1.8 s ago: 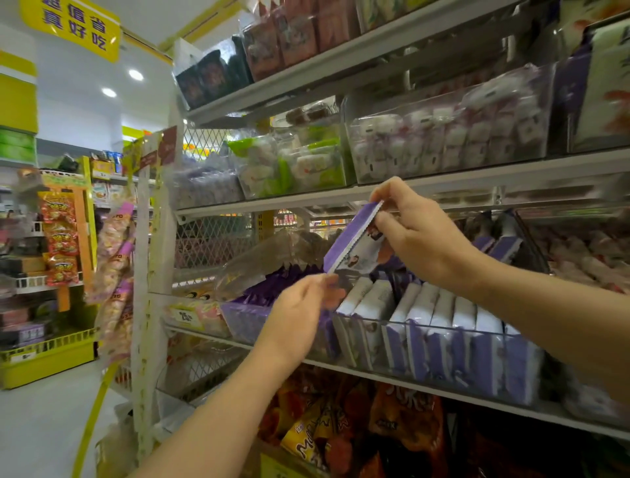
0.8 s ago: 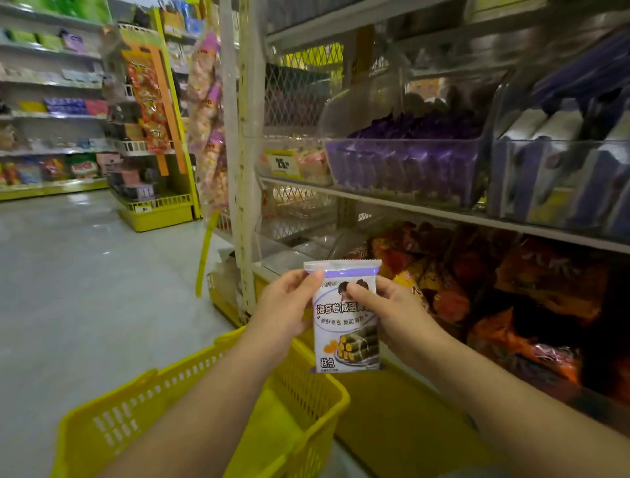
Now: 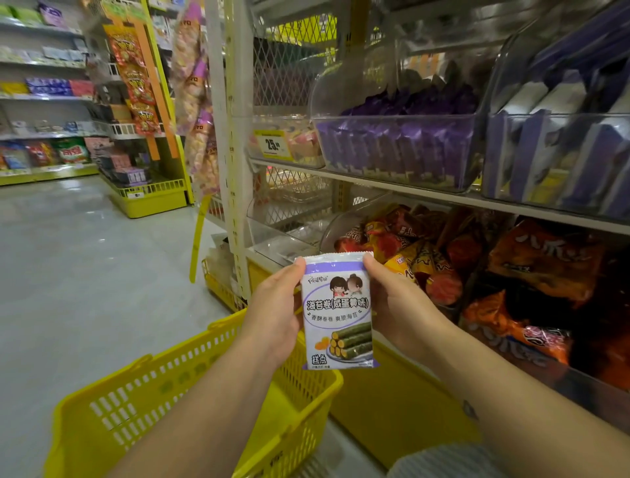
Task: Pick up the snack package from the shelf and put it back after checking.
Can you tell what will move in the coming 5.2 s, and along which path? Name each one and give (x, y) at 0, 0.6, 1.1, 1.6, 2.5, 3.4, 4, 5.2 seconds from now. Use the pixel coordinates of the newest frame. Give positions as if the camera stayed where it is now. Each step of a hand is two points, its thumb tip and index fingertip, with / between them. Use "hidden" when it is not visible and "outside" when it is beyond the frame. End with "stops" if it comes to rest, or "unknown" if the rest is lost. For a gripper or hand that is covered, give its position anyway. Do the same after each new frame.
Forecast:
white and purple seaweed roll packet: (338, 311) (347, 296) (332, 276) (342, 303) (344, 281) (351, 270) (338, 292) (332, 245)
left hand: (304, 259)/(320, 264) (322, 287)/(338, 292) (353, 276)/(318, 252) (336, 294)/(339, 259) (336, 322)/(319, 259) (348, 293)/(349, 265) (322, 297)/(331, 270) (312, 237)/(326, 224)
right hand: (357, 259)/(331, 274) (364, 275)/(336, 288) (346, 266)/(323, 262) (359, 264)/(352, 250) (347, 288)/(334, 285) (352, 271)/(342, 267) (335, 286)/(328, 284) (347, 285)/(348, 219)

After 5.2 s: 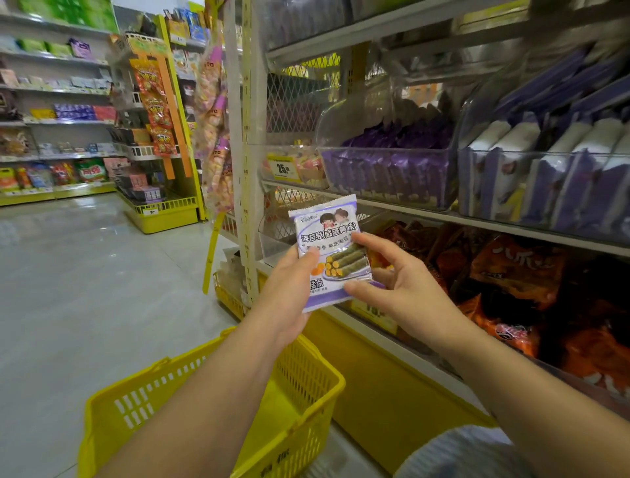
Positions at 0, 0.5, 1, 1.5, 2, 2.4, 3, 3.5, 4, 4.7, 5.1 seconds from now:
white and purple seaweed roll packet: (332, 252) (529, 112) outside (536, 122) (517, 171) (528, 169) stops
white and purple seaweed roll packet: (553, 172) (553, 172) (553, 172) (553, 172) (553, 172) (553, 172) (549, 175) (579, 101) (568, 37) (351, 262) (347, 309)
left hand: (317, 248)/(328, 238) (466, 104)/(498, 127) (515, 167)/(537, 139) (487, 174)/(511, 150) (490, 169)/(512, 141) (517, 174)/(548, 129) (499, 175)/(533, 141) (507, 175)/(535, 147) (466, 84)/(496, 96) (343, 271)/(342, 249) (335, 330)/(335, 292)
right hand: (345, 286)/(346, 233) (542, 102)/(552, 91) (625, 37)/(623, 45) (508, 113)/(522, 108) (498, 131)/(512, 129) (541, 146)/(524, 156) (537, 171)/(532, 173) (588, 40)/(574, 50) outside (347, 252)/(342, 249) (339, 296)/(331, 289)

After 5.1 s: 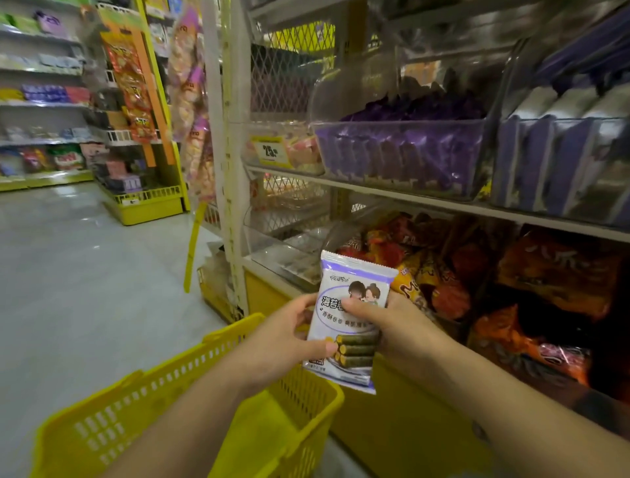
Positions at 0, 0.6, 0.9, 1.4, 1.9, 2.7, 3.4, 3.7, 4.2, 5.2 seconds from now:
white and purple seaweed roll packet: (349, 321) (353, 343) (331, 329) (344, 318) (334, 291) (333, 283) (327, 305) (333, 316) (330, 329) (327, 298)
left hand: (335, 348)/(333, 300) (335, 309)/(336, 288) (300, 290)/(305, 278) (336, 327)/(338, 314) (337, 324)/(321, 269) (339, 334)/(330, 272) (320, 335)/(330, 285) (325, 310)/(329, 282) (301, 283)/(306, 267) (332, 313)/(329, 269)
right hand: (339, 307)/(329, 296) (339, 334)/(331, 310) (334, 336)/(319, 329) (342, 316)/(329, 327) (348, 336)/(335, 308) (357, 298)/(333, 285) (349, 282)/(348, 266) (349, 291)/(336, 278) (339, 293)/(340, 239) (338, 314)/(318, 287)

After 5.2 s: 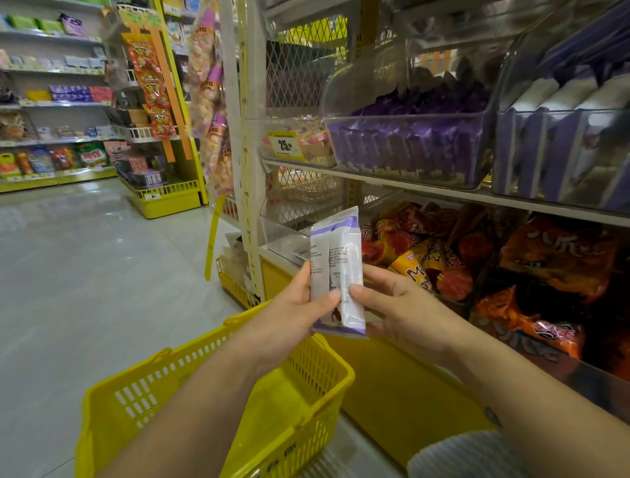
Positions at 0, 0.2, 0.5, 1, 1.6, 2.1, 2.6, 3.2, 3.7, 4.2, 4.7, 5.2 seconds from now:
white and purple seaweed roll packet: (337, 273) (338, 268) (334, 270) (334, 288) (330, 289) (391, 246) outside outside outside outside (623, 143) (623, 143)
left hand: (342, 291)/(339, 252) (335, 286)/(337, 259) (333, 298)/(340, 253) (316, 288)/(327, 267) (310, 251)/(341, 262) (382, 240)/(363, 195) outside (571, 129)/(613, 105) (557, 133)/(602, 104) (566, 119)/(625, 68) (589, 136)/outside (594, 137)/outside
right hand: (348, 291)/(329, 268) (343, 316)/(328, 264) (338, 310)/(325, 260) (339, 309)/(321, 275) (329, 314)/(322, 264) (397, 298)/(395, 229) outside outside (594, 80)/(628, 68) outside outside/(620, 119) outside

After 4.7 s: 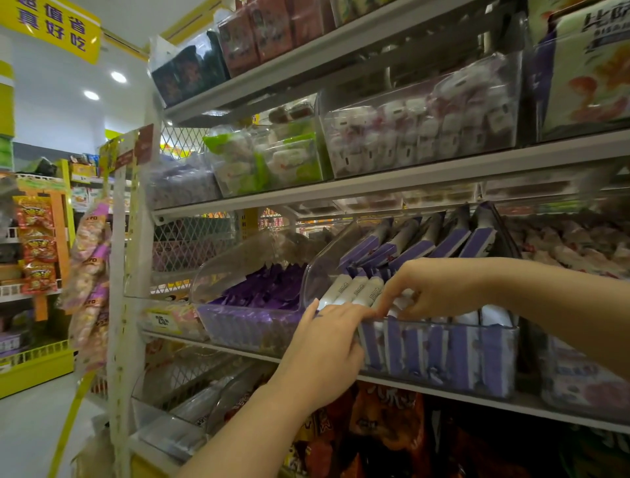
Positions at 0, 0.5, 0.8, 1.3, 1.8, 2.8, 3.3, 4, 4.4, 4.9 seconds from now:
white and purple seaweed roll packet: (397, 335) (402, 269) (379, 227) (212, 338) outside outside outside (214, 464) (205, 463) outside
left hand: (355, 332)/(382, 306) (356, 334)/(374, 298) (330, 301)/(359, 291) (218, 333)/(229, 321) (192, 469)/(193, 453) (170, 467)/(187, 465) (164, 466)/(187, 464) outside/(179, 460) outside/(194, 456) outside/(193, 462)
right hand: (390, 316)/(367, 321) (392, 233)/(389, 235) (389, 178)/(388, 180) (245, 326)/(247, 305) (197, 454)/(190, 454) (232, 445)/(210, 471) outside (237, 451)/(210, 464) (212, 453)/(207, 447) outside/(197, 448)

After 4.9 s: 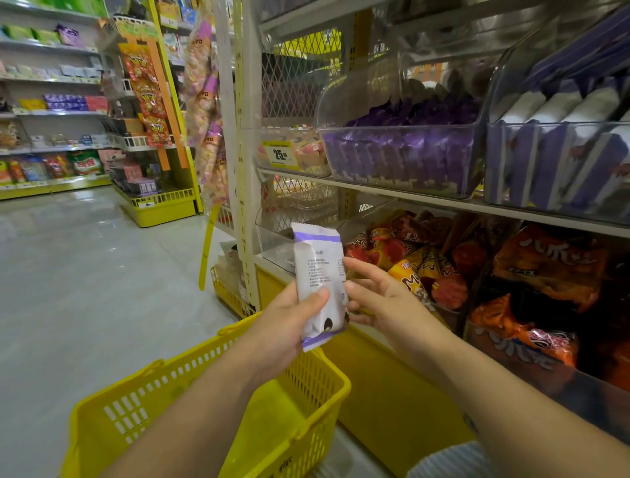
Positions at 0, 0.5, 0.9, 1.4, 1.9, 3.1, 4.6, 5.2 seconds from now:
white and purple seaweed roll packet: (320, 286) (334, 296) (314, 279) (329, 279) (340, 295) (329, 302) outside outside
left hand: (329, 292)/(336, 267) (322, 303)/(316, 254) (305, 292)/(294, 249) (317, 288)/(305, 242) (322, 297)/(322, 260) (301, 269)/(305, 268) outside outside
right hand: (343, 282)/(337, 258) (348, 275)/(349, 238) (348, 306)/(329, 269) (361, 309)/(344, 279) (349, 290)/(339, 281) (332, 301)/(320, 277) outside outside

